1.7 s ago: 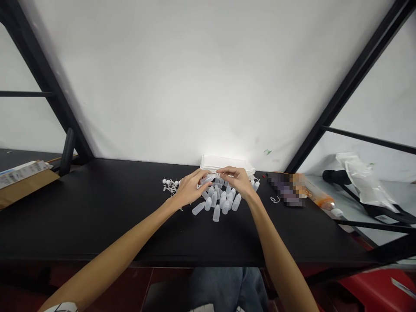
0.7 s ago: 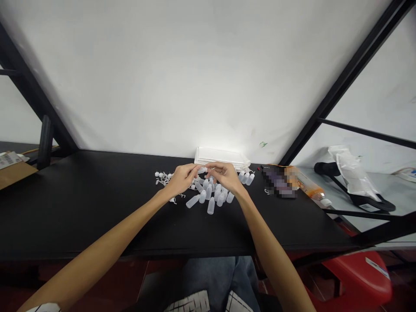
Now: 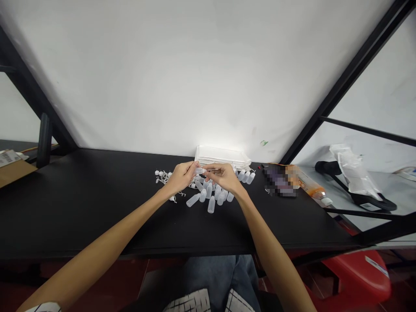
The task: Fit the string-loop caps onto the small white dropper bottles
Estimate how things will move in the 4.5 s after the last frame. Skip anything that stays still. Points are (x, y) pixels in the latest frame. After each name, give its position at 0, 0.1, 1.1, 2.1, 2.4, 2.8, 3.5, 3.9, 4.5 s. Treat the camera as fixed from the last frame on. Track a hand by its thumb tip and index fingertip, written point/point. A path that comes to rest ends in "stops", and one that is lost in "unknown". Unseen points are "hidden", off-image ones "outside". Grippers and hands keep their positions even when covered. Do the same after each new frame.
left hand: (199, 162)/(200, 172) (199, 162)/(200, 171) (202, 167)/(205, 163) (205, 172)/(208, 166) (203, 172)/(210, 167) (200, 170)/(208, 164) (203, 170)/(207, 165) (199, 171)/(208, 168) (199, 170)/(205, 168)

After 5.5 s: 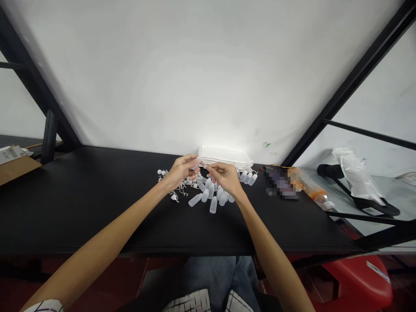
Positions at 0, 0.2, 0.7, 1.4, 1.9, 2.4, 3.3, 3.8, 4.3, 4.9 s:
small white dropper bottle: (196, 163) (195, 161) (185, 158) (170, 158) (186, 174) (189, 176) stops
small white bottle cap: (174, 198) (174, 198) (174, 198) (170, 195) (204, 162) (196, 173) stops
left hand: (201, 160)/(203, 160) (198, 157)/(201, 158) (191, 153)/(189, 154) (173, 153)/(173, 157) (191, 165)/(191, 170) (193, 168)/(193, 172) (190, 169)/(196, 165) stops
right hand: (207, 167)/(206, 170) (204, 170)/(202, 173) (202, 171)/(199, 173) (171, 195)/(174, 195) (204, 161)/(202, 161) (195, 176)/(192, 172) (198, 165)/(197, 173) (197, 169)/(197, 176) (195, 173)/(196, 176) (195, 173)/(198, 180)

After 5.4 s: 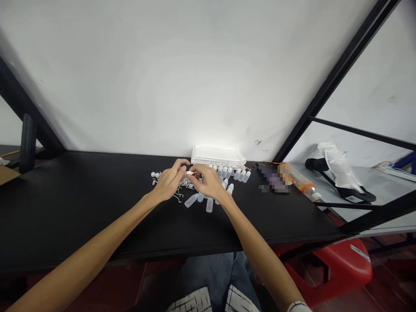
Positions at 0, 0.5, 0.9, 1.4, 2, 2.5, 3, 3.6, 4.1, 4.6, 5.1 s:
small white dropper bottle: (184, 175) (185, 178) (185, 177) (177, 170) (175, 170) (179, 176) (179, 175) (181, 177) (178, 174) (178, 175) (183, 174)
small white bottle cap: (189, 173) (190, 173) (189, 171) (181, 163) (180, 162) (185, 171) (186, 172) (187, 173) (186, 171) (185, 174) (190, 169)
left hand: (185, 168)/(189, 166) (188, 168)/(193, 168) (187, 167)/(193, 170) (182, 159)/(185, 169) (182, 161)/(186, 169) (187, 169)/(187, 175) (186, 169)/(186, 176) (186, 170)/(186, 176) (188, 172)/(188, 177) (186, 172)/(188, 178) (187, 165)/(194, 170)
right hand: (188, 176)/(189, 177) (190, 174)/(194, 180) (191, 172)/(194, 179) (191, 171)/(191, 176) (192, 170)/(193, 172) (191, 170)/(193, 170) (192, 168)/(193, 170) (192, 169)/(193, 170) (193, 171)/(193, 172) (194, 174)/(190, 176) (197, 164)/(196, 166)

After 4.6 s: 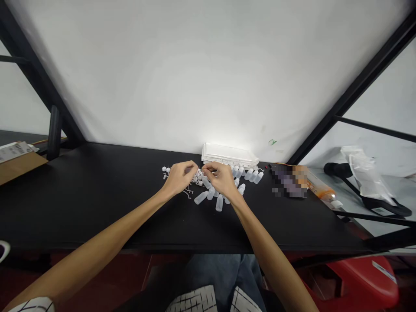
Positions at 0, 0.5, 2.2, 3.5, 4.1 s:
small white dropper bottle: (190, 170) (195, 169) (264, 178) hidden (264, 179)
small white dropper bottle: (201, 198) (201, 198) (201, 198) (200, 196) (183, 169)
small white bottle cap: (197, 170) (202, 165) (266, 174) hidden (267, 175)
left hand: (197, 168)/(198, 174) (199, 160)/(205, 166) (186, 159)/(182, 167) (204, 203)/(194, 196) (186, 171)/(183, 169)
right hand: (205, 170)/(201, 172) (209, 161)/(208, 162) (269, 171)/(266, 170) (255, 160)/(250, 163) (225, 183)/(228, 182)

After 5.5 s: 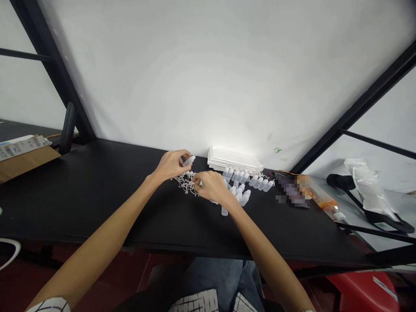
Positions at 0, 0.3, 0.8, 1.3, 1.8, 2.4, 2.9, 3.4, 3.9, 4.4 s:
small white dropper bottle: (188, 162) (191, 164) (202, 174) (203, 173) (204, 173) (202, 174) (201, 174) (201, 174) (202, 169) (204, 170)
white string loop: (194, 181) (206, 174) (209, 170) (208, 170) (209, 171) (208, 174) (207, 172) (207, 171) (209, 169) (211, 168)
left hand: (190, 165)/(191, 159) (195, 165)/(195, 162) (206, 172)/(209, 173) (205, 171)/(213, 170) (209, 169)/(212, 167) (207, 164)/(206, 173) (206, 163)/(201, 169) (207, 168)/(202, 172) (207, 168)/(207, 172) (208, 173)/(209, 174)
right hand: (199, 183)/(194, 185) (209, 177)/(205, 175) (212, 171)/(208, 171) (207, 174)/(205, 170) (211, 174)/(206, 172) (208, 178)/(204, 179) (207, 175)/(201, 177) (207, 175)/(202, 173) (209, 170)/(206, 168) (210, 172)/(205, 170)

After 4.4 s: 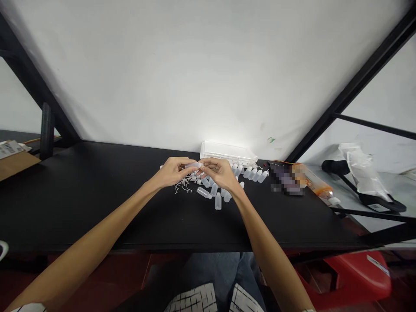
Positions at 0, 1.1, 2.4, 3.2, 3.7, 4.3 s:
small white dropper bottle: (194, 166) (190, 167) (178, 158) (178, 160) (181, 163) (181, 164)
small white bottle cap: hidden hidden hidden (194, 172) (191, 164) (190, 167)
white string loop: (201, 163) (198, 163) (193, 157) (187, 153) (184, 153) (181, 153)
left hand: (198, 168)/(200, 169) (195, 167)/(200, 164) (188, 155)/(185, 164) (187, 154)/(182, 169) (192, 153)/(194, 166) (194, 157)/(194, 167)
right hand: (199, 167)/(195, 165) (198, 167)/(199, 165) (197, 174)/(195, 176) (198, 174)/(196, 177) (198, 163)/(194, 164) (195, 167)/(190, 167)

